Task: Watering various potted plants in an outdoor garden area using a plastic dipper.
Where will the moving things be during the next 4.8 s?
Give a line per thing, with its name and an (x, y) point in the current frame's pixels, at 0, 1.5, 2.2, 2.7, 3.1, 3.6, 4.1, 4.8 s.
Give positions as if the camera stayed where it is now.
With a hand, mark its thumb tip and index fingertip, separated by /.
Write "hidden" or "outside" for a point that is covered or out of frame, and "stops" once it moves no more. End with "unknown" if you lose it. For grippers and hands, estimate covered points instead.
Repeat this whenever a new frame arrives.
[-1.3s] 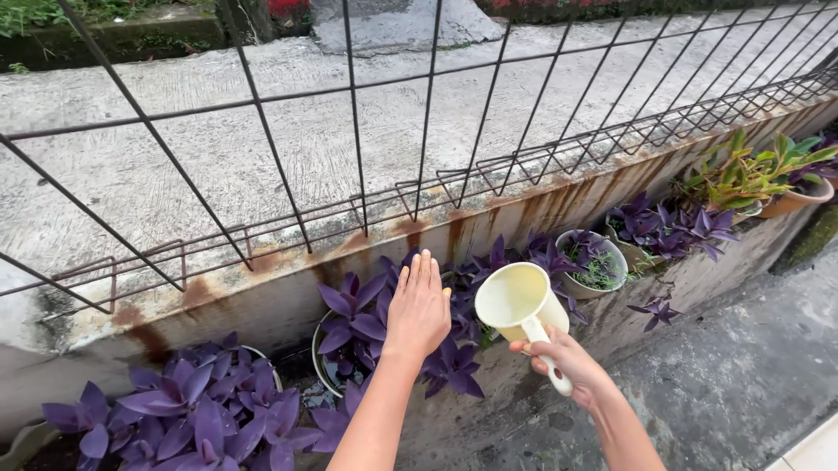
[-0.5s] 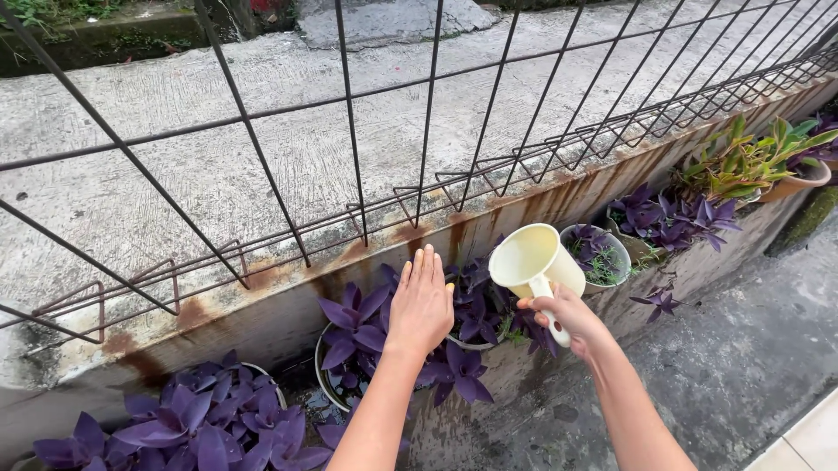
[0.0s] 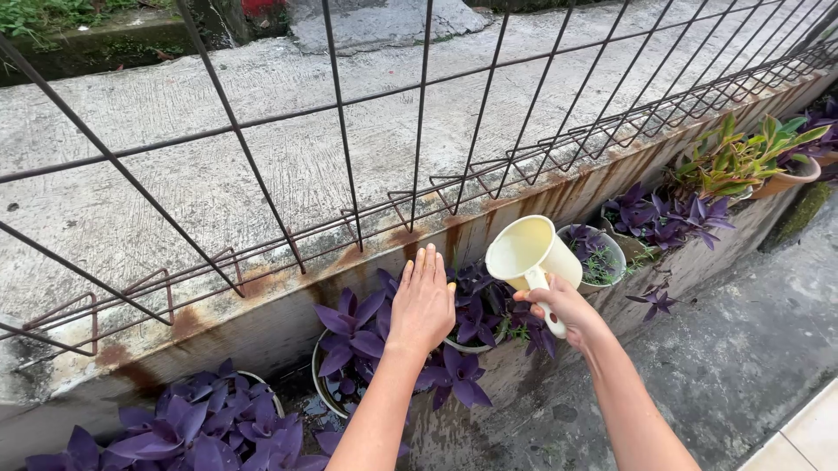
cream plastic dipper: (533, 259) (571, 291) (549, 273) (540, 261) (567, 266) (624, 272) (629, 247) (608, 227)
left hand: (451, 285)/(434, 253) (491, 296)/(473, 261) (478, 294)/(461, 261) (467, 291)/(450, 258) (478, 287)/(463, 254) (520, 289)/(506, 254) (554, 267)/(535, 238) (559, 260)/(536, 233)
right hand: (529, 296)/(528, 280) (563, 332)/(559, 312) (543, 312)/(539, 295) (532, 303)/(528, 283) (583, 303)/(575, 288) (632, 310)/(626, 298) (643, 286)/(638, 276) (625, 263)/(615, 252)

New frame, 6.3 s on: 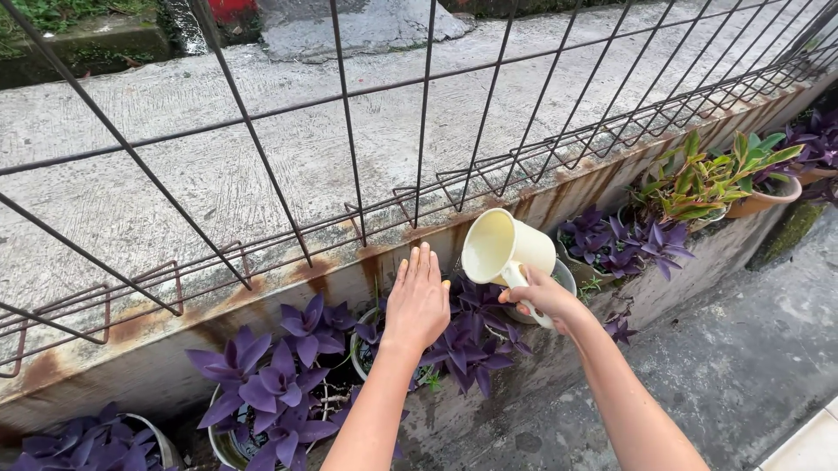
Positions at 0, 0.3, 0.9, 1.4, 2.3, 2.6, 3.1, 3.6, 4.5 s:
cream plastic dipper: (508, 251) (516, 253) (523, 242) (496, 239) (502, 246) (514, 242) (505, 241) (505, 241) (479, 257)
right hand: (510, 298)/(504, 279) (520, 300)/(513, 282) (518, 285)/(515, 271) (493, 282)/(490, 267) (505, 293)/(498, 274) (511, 288)/(508, 273) (501, 287)/(497, 273) (499, 292)/(501, 278) (486, 310)/(476, 290)

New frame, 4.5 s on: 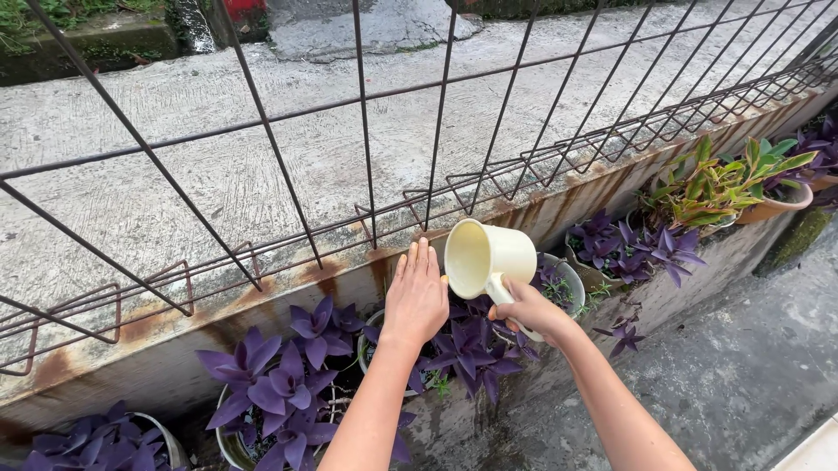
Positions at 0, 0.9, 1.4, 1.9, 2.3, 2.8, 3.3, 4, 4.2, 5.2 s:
cream plastic dipper: (490, 260) (513, 258) (476, 284) (501, 263) (516, 257) (574, 265) (614, 280) (638, 279) (637, 279) (625, 277)
left hand: (444, 277)/(426, 247) (453, 278)/(436, 248) (437, 281)/(419, 250) (449, 283)/(432, 253) (456, 282)/(441, 252) (478, 282)/(465, 252) (526, 284)/(517, 253) (588, 291)/(571, 262) (587, 295)/(570, 265) (587, 279)/(570, 250)
right hand: (497, 314)/(486, 293) (520, 310)/(512, 292) (488, 347)/(486, 334) (504, 319)/(504, 305) (512, 308)/(512, 294) (566, 310)/(567, 295) (603, 319)/(603, 307) (635, 324)/(629, 311) (636, 324)/(628, 310) (617, 330)/(623, 318)

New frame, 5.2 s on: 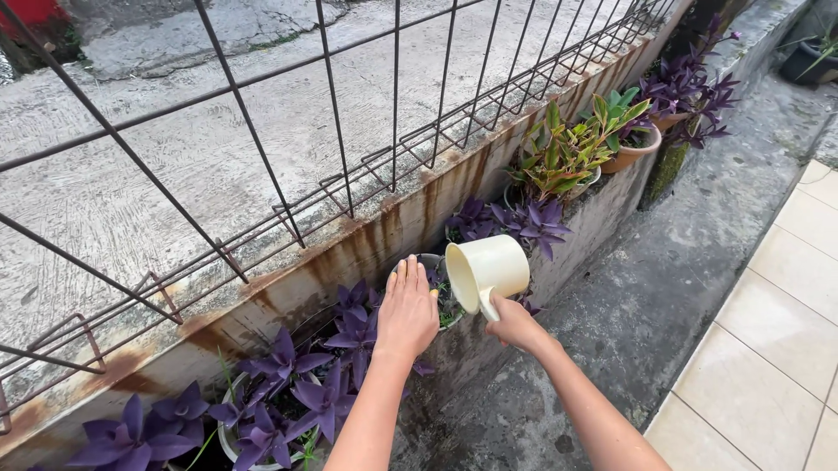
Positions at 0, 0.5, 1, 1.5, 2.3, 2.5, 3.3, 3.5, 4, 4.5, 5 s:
cream plastic dipper: (486, 271) (481, 265) (489, 264) (580, 255) (762, 306) (808, 285) outside outside outside outside outside
left hand: (434, 292)/(415, 262) (435, 291)/(417, 262) (440, 287)/(424, 256) (495, 284)/(484, 252) (661, 318)/(659, 286) (698, 310)/(696, 280) (820, 273)/(816, 245) outside outside outside outside
right hand: (487, 329)/(491, 314) (489, 332)/(491, 311) (484, 313)/(484, 298) (569, 322)/(570, 304) (761, 393)/(795, 348) (791, 378)/(837, 330) outside outside outside outside outside

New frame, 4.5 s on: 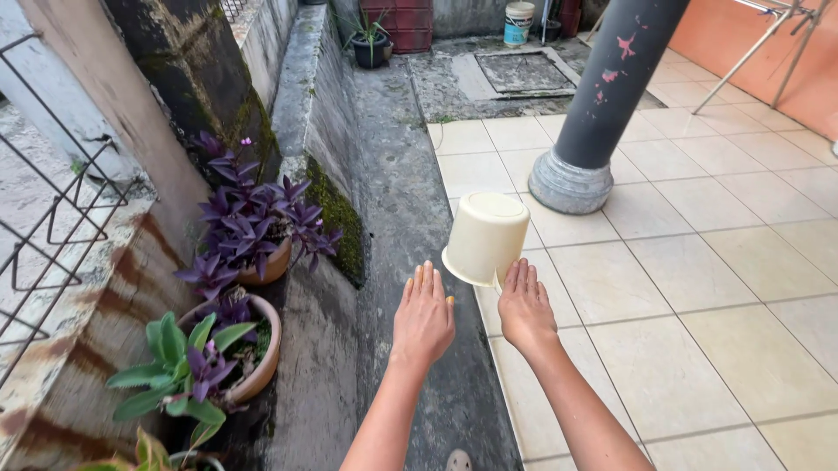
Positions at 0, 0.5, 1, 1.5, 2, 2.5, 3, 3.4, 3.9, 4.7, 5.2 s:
cream plastic dipper: (486, 239) (474, 167) (463, 134) (452, 89) (440, 77) (437, 55) (437, 47) (432, 30) (428, 25) (429, 7) (432, 4)
left hand: (449, 298)/(431, 269) (448, 205)/(431, 187) (443, 161)/(427, 144) (425, 107)/(415, 94) (414, 92)/(404, 81) (417, 66)/(407, 56) (418, 58)/(409, 50) (414, 36)/(406, 29) (409, 30)/(403, 24) (411, 10)/(405, 3) (413, 6)/(407, 0)
right hand: (520, 304)/(518, 263) (502, 213)/(501, 184) (488, 174)/(487, 148) (469, 123)/(471, 103) (455, 107)/(456, 89) (453, 80)/(453, 64) (452, 70)/(452, 55) (446, 52)/(445, 38) (439, 46)/(440, 33) (439, 27)/(440, 15) (441, 21)/(442, 11)

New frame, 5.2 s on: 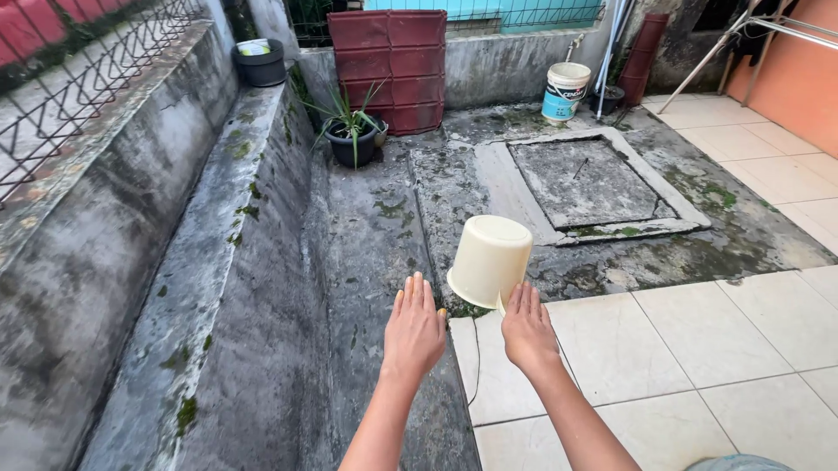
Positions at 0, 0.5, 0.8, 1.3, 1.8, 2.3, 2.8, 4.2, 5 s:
cream plastic dipper: (490, 262) (475, 190) (471, 166) (466, 144) (474, 104) (482, 97) (487, 74) (518, 34) (544, 20)
left hand: (442, 311)/(421, 281) (430, 214)/(417, 191) (422, 188)/(411, 169) (417, 160)/(409, 144) (432, 115)/(423, 101) (448, 102)/(441, 90) (454, 77)/(450, 67) (491, 33)/(488, 26) (516, 18)/(515, 12)
right hand: (522, 325)/(522, 286) (496, 240)/(499, 210) (488, 213)/(491, 184) (479, 186)/(484, 161) (486, 139)/(491, 119) (494, 128)/(496, 109) (492, 102)/(498, 86) (523, 55)/(527, 43) (545, 40)/(551, 30)

